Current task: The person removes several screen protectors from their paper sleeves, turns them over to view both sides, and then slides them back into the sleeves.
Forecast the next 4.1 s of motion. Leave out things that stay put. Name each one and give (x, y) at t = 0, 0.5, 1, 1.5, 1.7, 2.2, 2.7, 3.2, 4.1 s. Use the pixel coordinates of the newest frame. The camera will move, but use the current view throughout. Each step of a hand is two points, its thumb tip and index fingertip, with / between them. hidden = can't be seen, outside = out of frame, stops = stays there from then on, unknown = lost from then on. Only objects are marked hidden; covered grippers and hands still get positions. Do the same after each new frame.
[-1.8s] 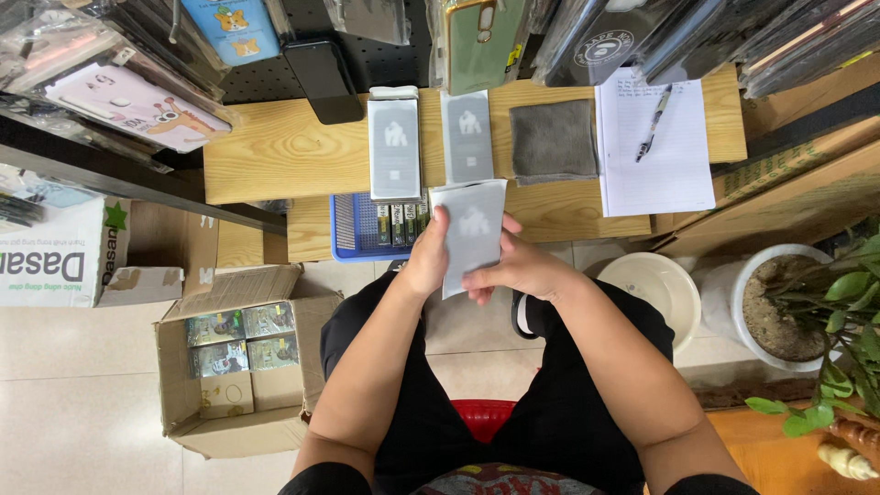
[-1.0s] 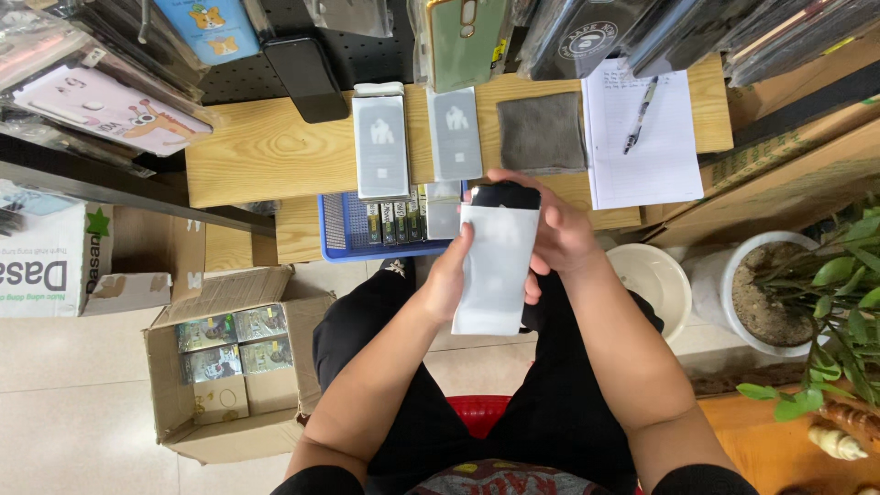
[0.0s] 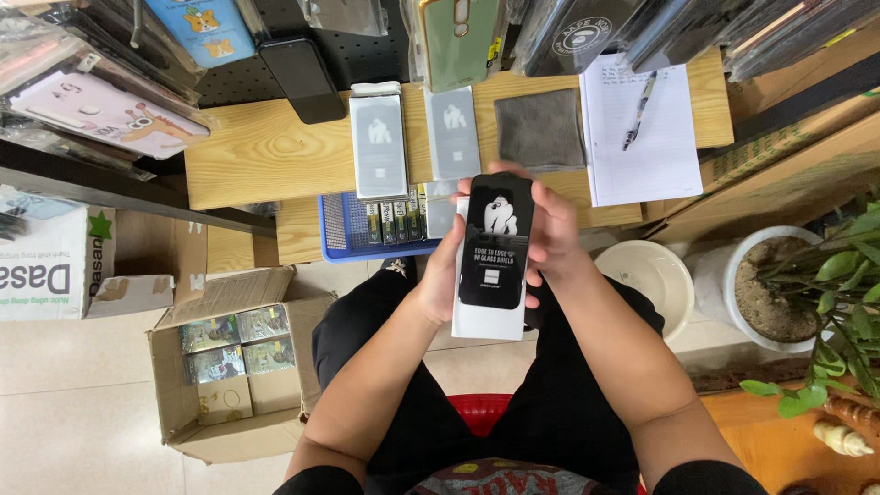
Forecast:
white paper sleeve: (485, 311) (437, 252) (432, 254) (385, 223) (381, 223) (431, 265) (405, 246) (429, 266) (437, 264)
black screen protector with gorilla logo: (495, 242) (466, 239) (464, 244) (415, 214) (411, 212) (463, 244) (431, 215) (461, 242) (468, 244)
left hand: (452, 214)/(540, 255) (428, 198)/(505, 226) (434, 206)/(488, 209) (365, 181)/(446, 185) (359, 175)/(441, 176) (435, 197)/(491, 208) (390, 175)/(461, 180) (427, 203)/(482, 210) (433, 204)/(490, 208)
right hand: (534, 193)/(501, 168) (499, 222)/(491, 164) (471, 269)/(457, 208) (430, 335)/(402, 287) (425, 344)/(395, 300) (479, 274)/(447, 231) (445, 343)/(406, 296) (467, 286)/(434, 244) (495, 236)/(477, 179)

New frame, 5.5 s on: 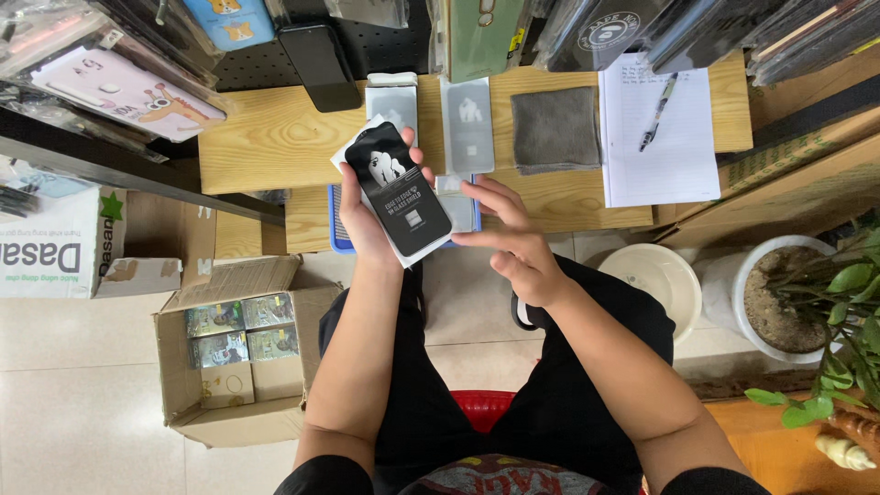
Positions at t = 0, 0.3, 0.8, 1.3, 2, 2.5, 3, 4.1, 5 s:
white paper sleeve: (380, 209) (391, 214) (399, 222) (396, 222) (458, 234) (471, 217) (475, 213) (463, 205) (460, 204)
black screen protector with gorilla logo: (397, 190) (406, 190) (413, 192) (410, 194) (471, 234) (488, 234) (490, 232) (525, 235) (518, 232)
left hand: (348, 162)/(397, 139) (352, 166)/(373, 129) (359, 164)/(386, 132) (355, 167)/(380, 135) (451, 191)/(473, 159) (502, 223)/(489, 165) (513, 234)/(479, 168) (480, 209)/(474, 173) (473, 201)/(474, 183)
right hand: (491, 267)/(452, 245) (454, 308)/(430, 260) (471, 284)/(447, 245) (473, 293)/(450, 252) (493, 255)/(466, 223) (513, 210)/(505, 165) (507, 210)/(504, 166) (561, 196)/(509, 171) (549, 185)/(502, 161)

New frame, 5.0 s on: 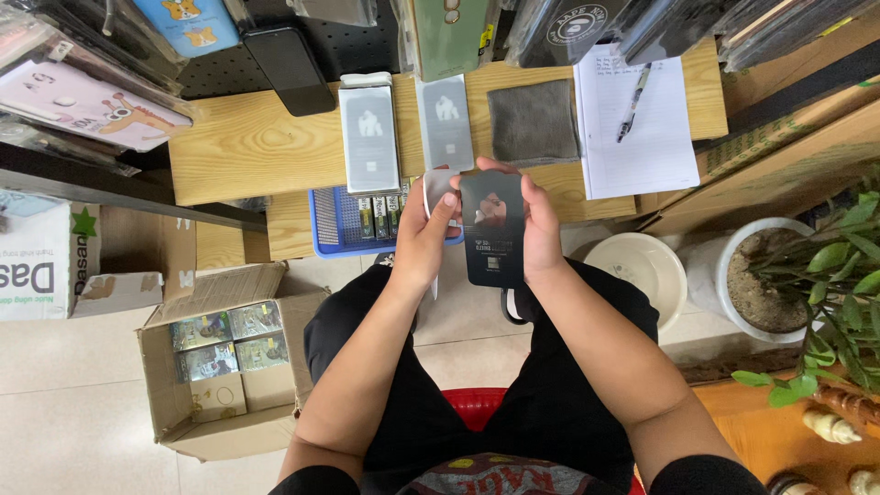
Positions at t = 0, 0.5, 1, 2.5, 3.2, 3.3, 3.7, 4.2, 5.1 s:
white paper sleeve: (437, 203) (435, 201) (438, 201) (451, 203) (461, 205) (462, 207) (459, 227) (459, 231) (467, 186)
black screen protector with gorilla logo: (494, 230) (490, 230) (492, 229) (536, 164) (516, 171) (508, 176) (461, 217) (459, 231) (467, 186)
left hand: (449, 200)/(450, 182) (449, 198)/(445, 183) (447, 200)/(454, 185) (452, 204)/(459, 192) (456, 210)/(465, 205) (461, 210)/(468, 206) (462, 211)/(460, 205) (468, 210)/(464, 205) (458, 202)/(423, 196)
right hand: (522, 181)/(474, 159) (511, 198)/(475, 170) (521, 180)/(474, 158) (613, 142)/(589, 130) (573, 150)/(577, 139) (556, 158)/(566, 143) (473, 199)/(473, 179) (472, 208)/(473, 202) (468, 201)/(502, 189)

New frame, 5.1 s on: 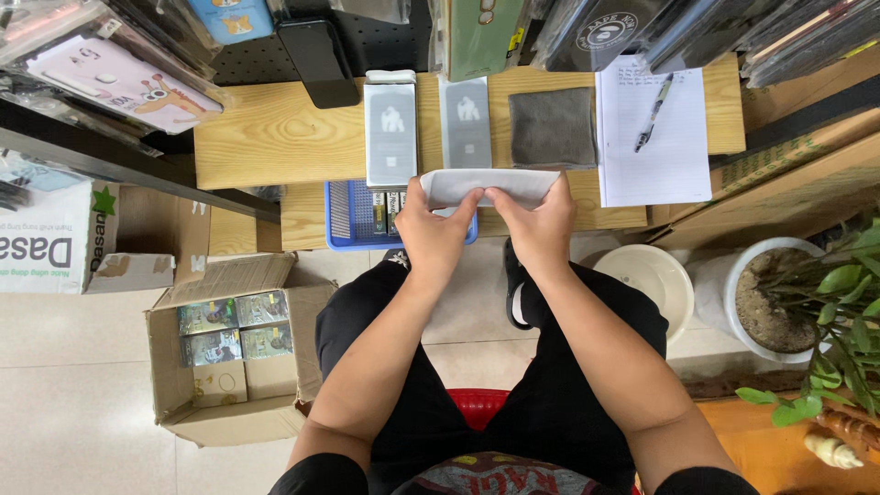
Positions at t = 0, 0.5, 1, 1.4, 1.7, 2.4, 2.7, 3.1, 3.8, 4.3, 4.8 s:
white paper sleeve: (488, 186) (483, 176) (464, 171) (481, 176) (486, 181) (480, 178) (471, 173) (468, 172) (411, 151) (394, 133) (392, 131)
black screen protector with gorilla logo: (488, 186) (483, 176) (464, 171) (481, 176) (486, 181) (480, 178) (471, 173) (468, 172) (411, 151) (394, 133) (392, 131)
left hand: (478, 201)/(444, 193) (445, 186)/(442, 180) (411, 176)/(418, 163) (435, 176)/(438, 174) (483, 199)/(438, 189) (454, 188)/(441, 185) (430, 177)/(431, 169) (423, 175)/(429, 167) (406, 167)/(393, 153) (385, 151)/(360, 123) (401, 156)/(384, 141)
right hand: (488, 200)/(522, 190) (515, 181)/(530, 171) (504, 197)/(535, 136) (511, 181)/(522, 177) (488, 197)/(525, 188) (501, 188)/(521, 181) (517, 179)/(520, 173) (522, 183)/(517, 171) (455, 226)/(447, 210) (454, 249)/(450, 235) (450, 267)/(445, 247)

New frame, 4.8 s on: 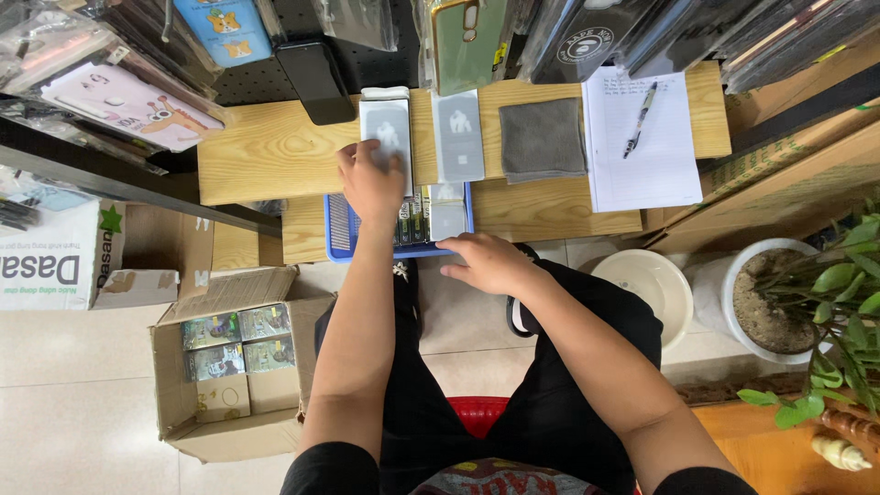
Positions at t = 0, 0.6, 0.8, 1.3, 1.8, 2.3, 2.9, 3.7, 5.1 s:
white paper sleeve: (458, 135) (458, 135) (458, 135) (464, 144) (481, 160) (440, 183) (430, 208) (436, 176) (473, 224)
black screen protector with gorilla logo: (458, 135) (458, 135) (458, 135) (464, 144) (481, 160) (440, 183) (430, 208) (435, 163) (481, 194)
left hand: (396, 168)/(379, 154) (441, 173)/(426, 157) (477, 182)/(479, 206) (462, 189)/(464, 197) (458, 192)/(464, 194) (408, 174)/(492, 181) (410, 184)/(482, 195) (428, 179)/(504, 195) (477, 211)/(539, 234)
right hand: (444, 274)/(440, 254) (456, 253)/(461, 240) (493, 213)/(504, 214) (490, 208)/(496, 209) (488, 192)/(484, 199) (465, 239)/(457, 245) (448, 250)/(463, 279) (460, 247)/(460, 250) (555, 191)/(499, 162)

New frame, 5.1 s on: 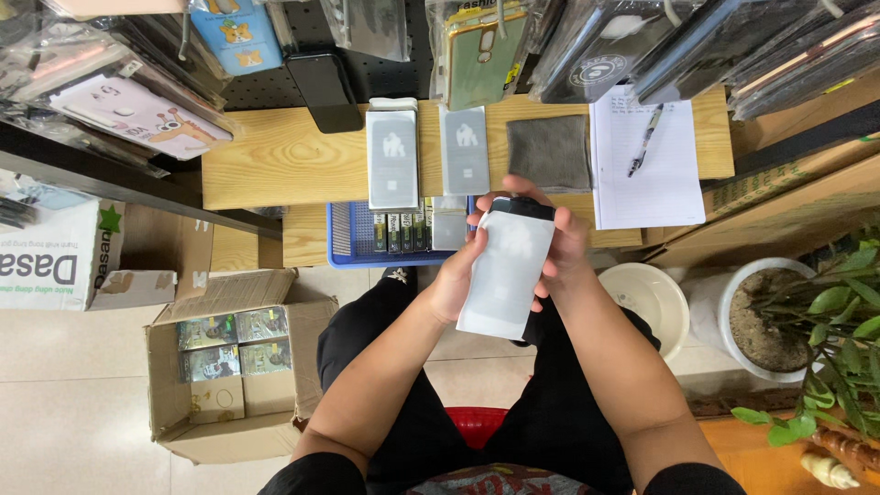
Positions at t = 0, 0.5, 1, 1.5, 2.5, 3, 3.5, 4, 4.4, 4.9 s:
white paper sleeve: (503, 274) (521, 301) (485, 309) (437, 221) (388, 175) (410, 181) (439, 232) (407, 174) (456, 212) (465, 204)
black screen protector with gorilla logo: (513, 245) (593, 188) (496, 243) (468, 236) (429, 219) (445, 225) (472, 236) (441, 212) (477, 243) (482, 245)
left hand: (487, 230)/(548, 255) (522, 263)/(570, 307) (467, 213)/(537, 246) (444, 204)/(491, 198) (393, 184)/(453, 177) (414, 194)/(462, 188) (452, 201)/(496, 203) (401, 173)/(464, 171) (453, 204)/(487, 205) (472, 209)/(500, 210)
right hand: (566, 214)/(511, 183) (665, 153)/(629, 117) (539, 191)/(507, 171) (500, 233)/(498, 169) (442, 325)/(412, 275) (453, 306)/(423, 263) (498, 249)/(483, 186) (442, 312)/(414, 268) (487, 266)/(460, 220) (484, 255)/(472, 196)

